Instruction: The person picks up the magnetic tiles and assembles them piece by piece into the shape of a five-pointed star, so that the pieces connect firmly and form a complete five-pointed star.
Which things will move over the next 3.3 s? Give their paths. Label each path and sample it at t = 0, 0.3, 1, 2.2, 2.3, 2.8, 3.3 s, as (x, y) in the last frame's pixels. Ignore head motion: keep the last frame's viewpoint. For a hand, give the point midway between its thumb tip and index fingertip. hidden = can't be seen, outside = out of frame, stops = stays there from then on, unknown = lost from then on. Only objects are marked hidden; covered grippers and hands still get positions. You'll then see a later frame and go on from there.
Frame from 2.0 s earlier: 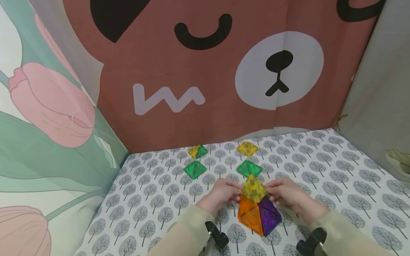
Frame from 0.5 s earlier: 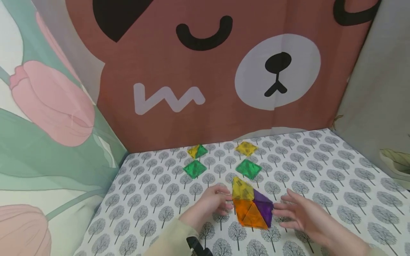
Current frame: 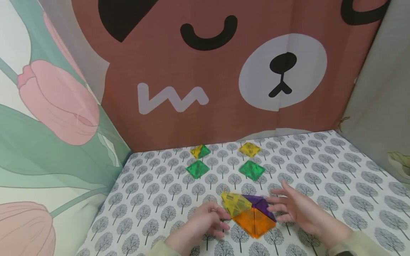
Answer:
green magnetic tile piece: (252, 170) (252, 170) (252, 170) (251, 183) (251, 186) (252, 191) (251, 192)
left hand: (225, 218) (217, 197) (238, 162) (241, 181) (240, 183) (242, 189) (243, 191)
right hand: (278, 186) (283, 178) (272, 164) (266, 184) (265, 187) (266, 192) (265, 194)

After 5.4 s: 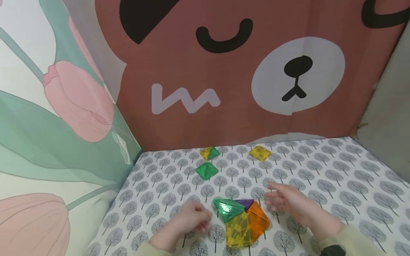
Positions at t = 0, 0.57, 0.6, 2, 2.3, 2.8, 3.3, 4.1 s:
green magnetic tile piece: (207, 171) (207, 171) (207, 171) (228, 178) (234, 187) (239, 191) (238, 193) (238, 195)
left hand: (213, 215) (193, 169) (194, 169) (218, 177) (224, 186) (229, 193) (230, 195) (215, 210)
right hand: (268, 186) (231, 166) (230, 165) (239, 175) (246, 183) (250, 188) (250, 194) (271, 210)

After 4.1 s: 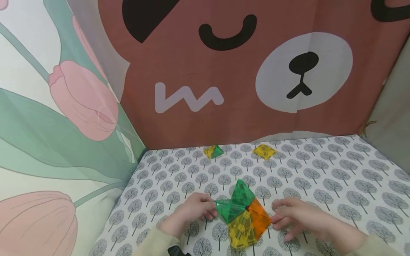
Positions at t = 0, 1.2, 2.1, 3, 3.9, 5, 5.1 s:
orange and purple pentagonal tile base: (256, 216) (256, 203) stops
yellow magnetic tile piece: (242, 231) (266, 223) stops
green magnetic tile piece: (229, 210) (241, 221) stops
green magnetic tile piece: (242, 193) (232, 200) stops
yellow and green magnetic tile piece: (213, 151) (213, 151) (213, 151) (235, 170) (249, 188) stops
left hand: (218, 208) (216, 206) (206, 150) (227, 170) (241, 186) (233, 193) (232, 194)
right hand: (276, 209) (272, 172) (227, 147) (247, 168) (263, 188) (281, 219) (282, 218)

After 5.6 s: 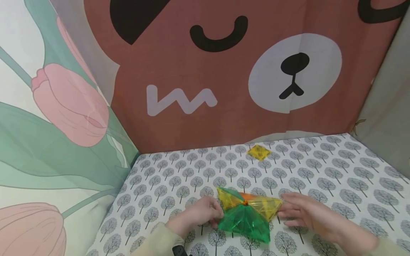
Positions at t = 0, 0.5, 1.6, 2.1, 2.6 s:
yellow magnetic tile piece: (259, 152) (259, 152) (256, 156) (252, 168) hidden
left hand: (224, 216) (226, 208) (245, 150) (244, 165) unknown
right hand: (286, 197) (291, 186) (271, 152) (265, 167) unknown

